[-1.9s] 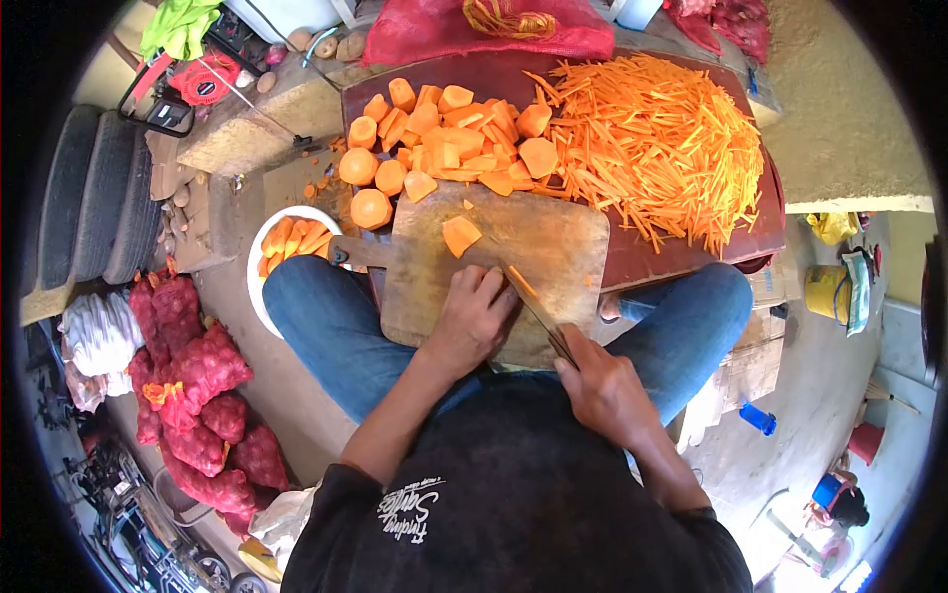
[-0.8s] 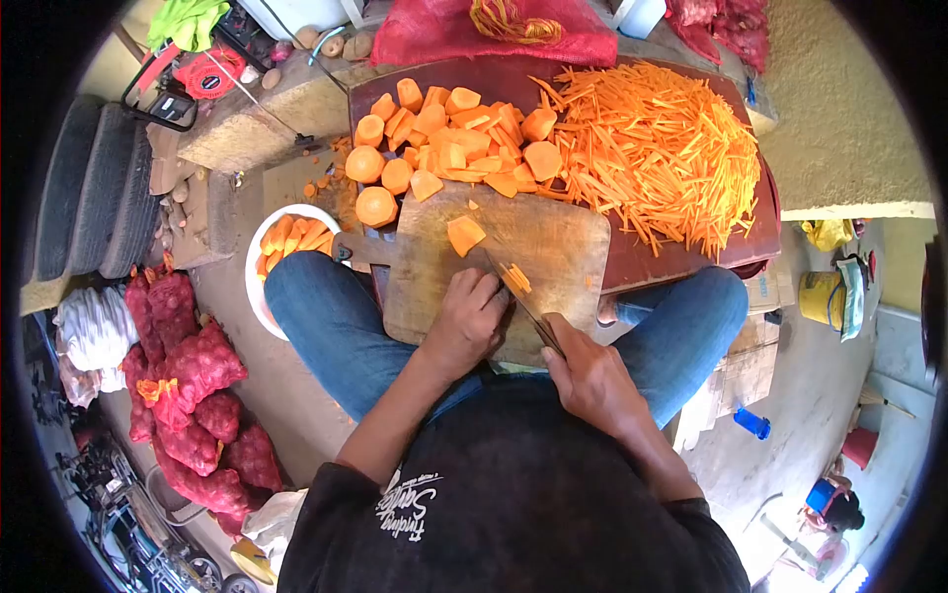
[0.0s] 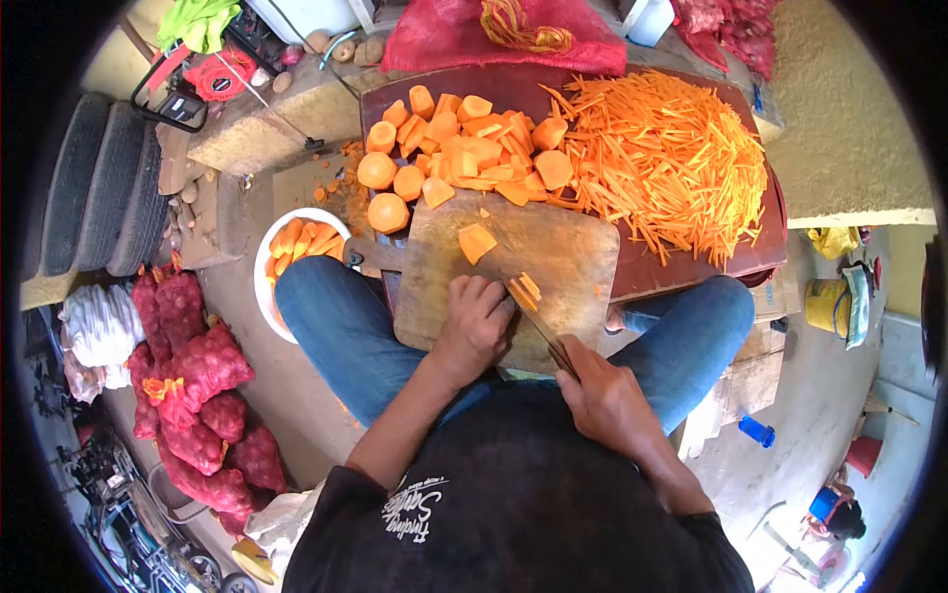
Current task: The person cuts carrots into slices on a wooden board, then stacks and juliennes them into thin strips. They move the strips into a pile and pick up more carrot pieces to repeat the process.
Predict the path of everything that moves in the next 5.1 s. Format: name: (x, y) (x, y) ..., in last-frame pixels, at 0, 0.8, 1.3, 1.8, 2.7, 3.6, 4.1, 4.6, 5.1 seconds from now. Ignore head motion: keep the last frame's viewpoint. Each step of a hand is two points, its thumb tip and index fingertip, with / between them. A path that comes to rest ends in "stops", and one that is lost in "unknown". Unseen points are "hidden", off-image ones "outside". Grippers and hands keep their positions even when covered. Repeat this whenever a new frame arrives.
large knife with patterned blade: (535, 316) (530, 315) (532, 320) (529, 317) (532, 326) (526, 320) (538, 331) (539, 349) (604, 276)
stack of carrot slices: (523, 292) (521, 293) (521, 293) (524, 294) (520, 293) (523, 294) (528, 292) (528, 292) (577, 235)
left hand: (509, 316)/(516, 299) (510, 316)/(512, 306) (507, 318)/(512, 303) (504, 319)/(508, 305) (502, 317)/(506, 305) (504, 321)/(504, 307) (484, 291)/(480, 276) (530, 282)/(535, 240) (489, 269)/(481, 234)
right hand: (559, 374)/(564, 335) (555, 371)/(560, 334) (553, 370)/(556, 336) (554, 370)/(557, 339) (551, 372)/(554, 346) (549, 361)/(546, 334) (562, 384)/(565, 349) (557, 395)/(558, 364) (619, 312)/(620, 290)

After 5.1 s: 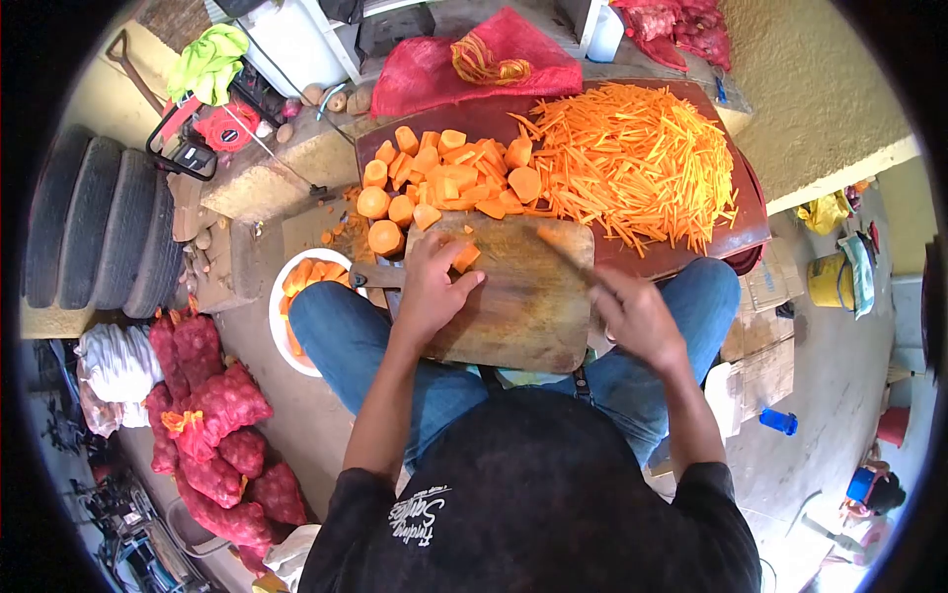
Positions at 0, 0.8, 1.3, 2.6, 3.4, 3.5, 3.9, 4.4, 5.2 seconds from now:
large knife with patterned blade: (578, 267) (539, 321) (530, 313) (518, 315) (513, 306) (515, 312) (517, 313) (505, 301) (509, 309)
stack of carrot slices: (465, 256) (511, 293) stops
left hand: (476, 276)/(466, 246) (514, 318)/(513, 300) (512, 317)/(517, 296) (497, 322)/(504, 304) (494, 319)/(497, 307) (493, 318)/(495, 306) (496, 321)/(496, 305) (497, 319)/(497, 302) (490, 322)/(491, 307)
right hand: (595, 297)/(595, 279) (568, 368)/(567, 340) (547, 355)/(551, 326) (537, 352)/(538, 328) (531, 345)/(529, 319) (535, 353)/(537, 328) (532, 351)/(533, 330) (526, 344)/(530, 320) (528, 348)/(531, 329)

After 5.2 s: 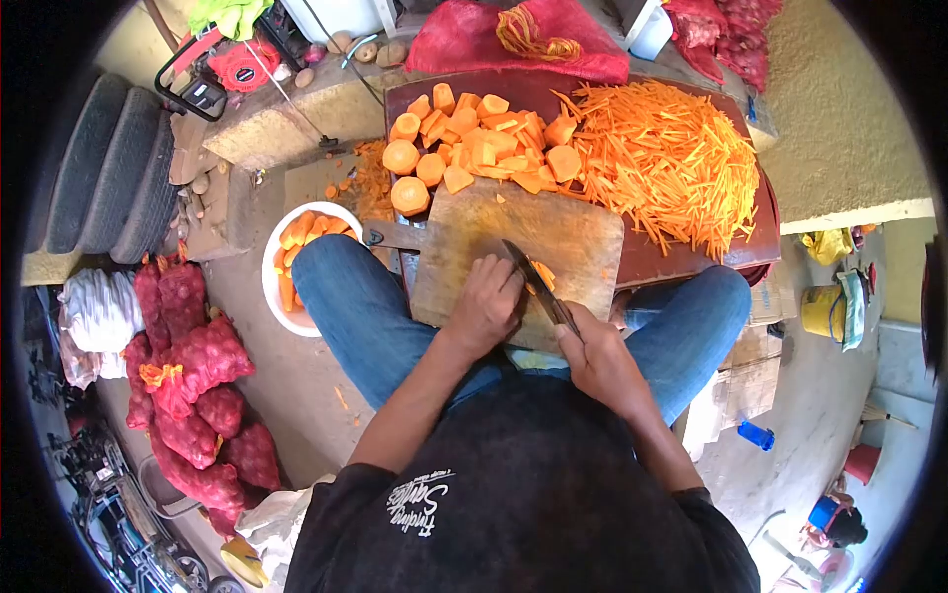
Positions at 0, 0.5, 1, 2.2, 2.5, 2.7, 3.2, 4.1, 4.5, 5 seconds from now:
large knife with patterned blade: (541, 288) (537, 293) (542, 305) (567, 327) (576, 345) (577, 341) (635, 267) (627, 261) (623, 263) (688, 273)
left hand: (513, 298)/(518, 283) (513, 296)/(518, 282) (511, 298)/(516, 285) (511, 271)/(507, 241) (539, 284)/(539, 239) (538, 266)/(536, 231) (506, 242)/(498, 223) (506, 236)/(510, 227) (537, 236)/(530, 217) (630, 185)/(630, 156)
right hand: (557, 331)/(560, 311) (561, 330)/(562, 309) (558, 328)/(559, 309) (565, 361)/(566, 336) (557, 364)/(565, 350) (559, 371)/(569, 354) (625, 278)/(626, 272) (590, 295)/(597, 278) (590, 300)/(597, 283) (617, 299)/(624, 276)

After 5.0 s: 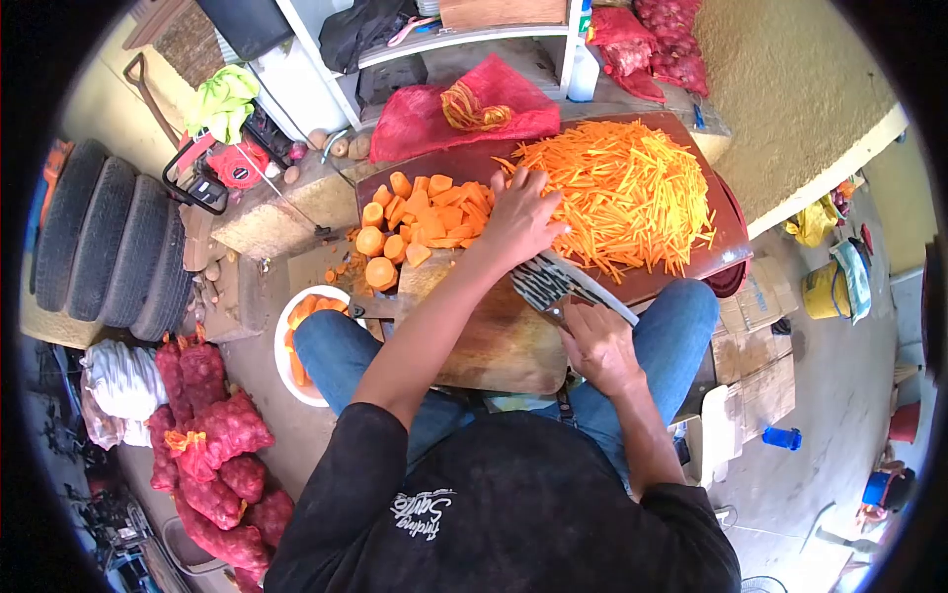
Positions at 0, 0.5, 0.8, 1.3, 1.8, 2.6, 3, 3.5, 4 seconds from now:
large knife with patterned blade: (552, 286) (530, 306) (482, 304) (438, 298) (399, 299) (399, 299) (441, 304) (480, 310) (474, 309)
stack of carrot slices: hidden hidden hidden hidden hidden (466, 314) (473, 316) (478, 324) (493, 332)
left hand: (562, 227)/(556, 201) (505, 257)/(505, 242) (460, 272)/(474, 247) (439, 255)/(436, 237) (438, 257)/(432, 247) (432, 261)/(425, 257) (463, 304)/(454, 289) (484, 330)/(474, 310) (493, 344)/(491, 331)
right hand: (566, 332)/(566, 310) (542, 352)/(542, 334) (531, 356)/(529, 338) (519, 347)/(519, 328) (488, 284)/(496, 273) (469, 313)/(474, 308) (535, 349)/(529, 319) (549, 368)/(542, 345) (553, 369)/(548, 331)

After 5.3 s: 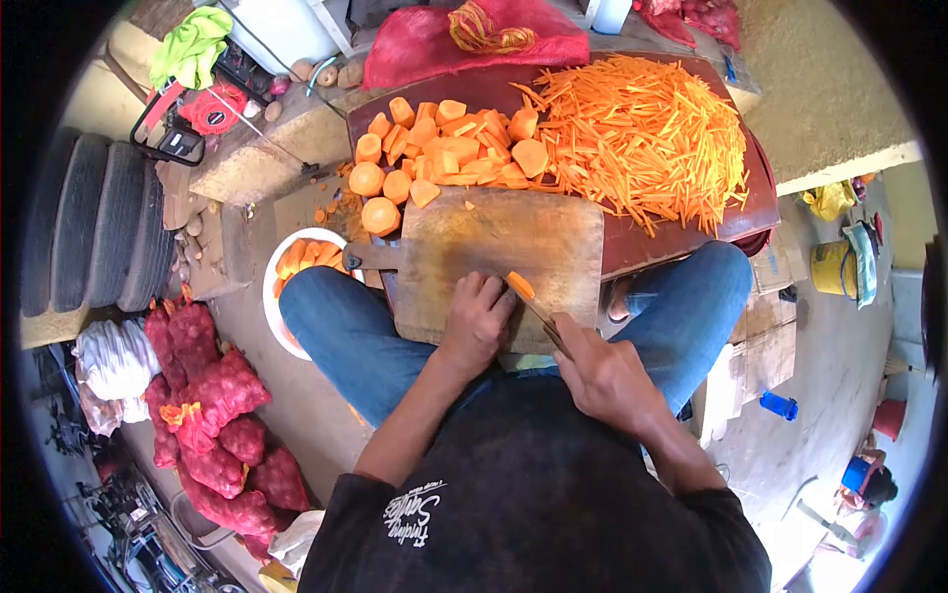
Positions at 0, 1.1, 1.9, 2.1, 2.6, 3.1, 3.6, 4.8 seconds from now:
large knife with patterned blade: (539, 316) (521, 297) (485, 308) (486, 307) (481, 318) (480, 321) (482, 311) (583, 279)
left hand: (513, 305)/(518, 287) (510, 310)/(512, 294) (504, 310)/(504, 296) (505, 310)/(504, 300) (504, 310)/(503, 299) (509, 307)/(505, 295) (493, 285)/(491, 279) (453, 264)/(445, 244)
right hand: (560, 360)/(557, 315) (547, 339)/(543, 302) (546, 339)/(542, 309) (546, 338)/(542, 311) (547, 348)/(544, 305) (552, 344)/(543, 311) (544, 332)/(539, 286) (603, 294)/(595, 262)

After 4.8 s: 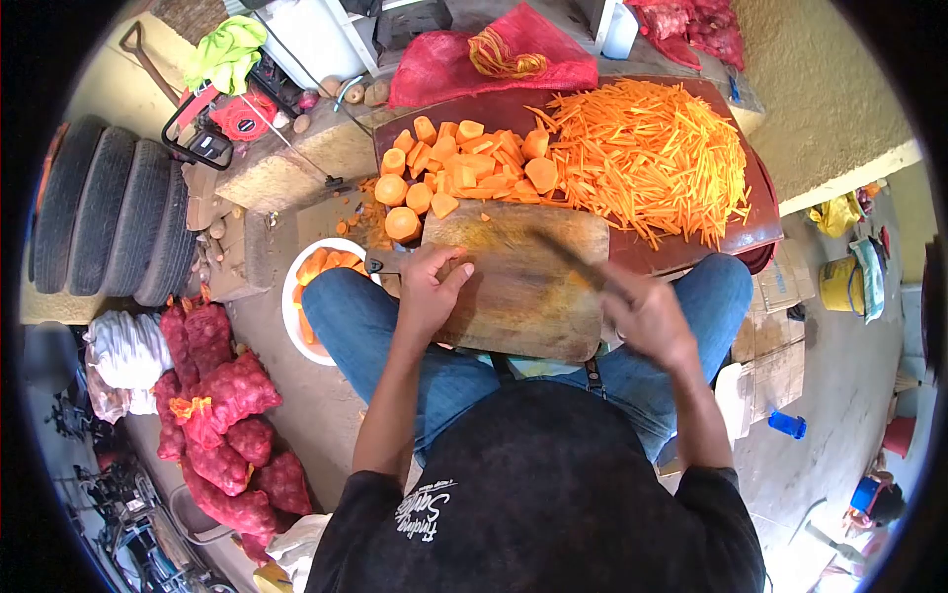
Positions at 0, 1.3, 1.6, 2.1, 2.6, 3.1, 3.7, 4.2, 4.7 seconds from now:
large knife with patterned blade: (578, 262) (630, 185) (630, 199) (631, 212) (630, 222) (623, 227) (588, 246) (547, 289) (549, 271)
stack of carrot slices: hidden hidden hidden hidden hidden hidden (508, 257) (522, 285) (537, 285)
left hand: (469, 270)/(462, 251) (595, 143)/(592, 123) (505, 196)/(499, 178) (480, 191)/(470, 158) (479, 183)/(462, 153) (478, 179)/(473, 161) (501, 253)/(498, 250) (523, 313)/(518, 294) (540, 301)/(533, 279)
right hand: (606, 298)/(599, 268) (656, 238)/(653, 205) (647, 236)/(650, 206) (637, 236)/(642, 207) (633, 240)/(639, 210) (626, 242)/(630, 211) (610, 289)/(612, 252) (579, 344)/(579, 301) (572, 316)/(574, 275)

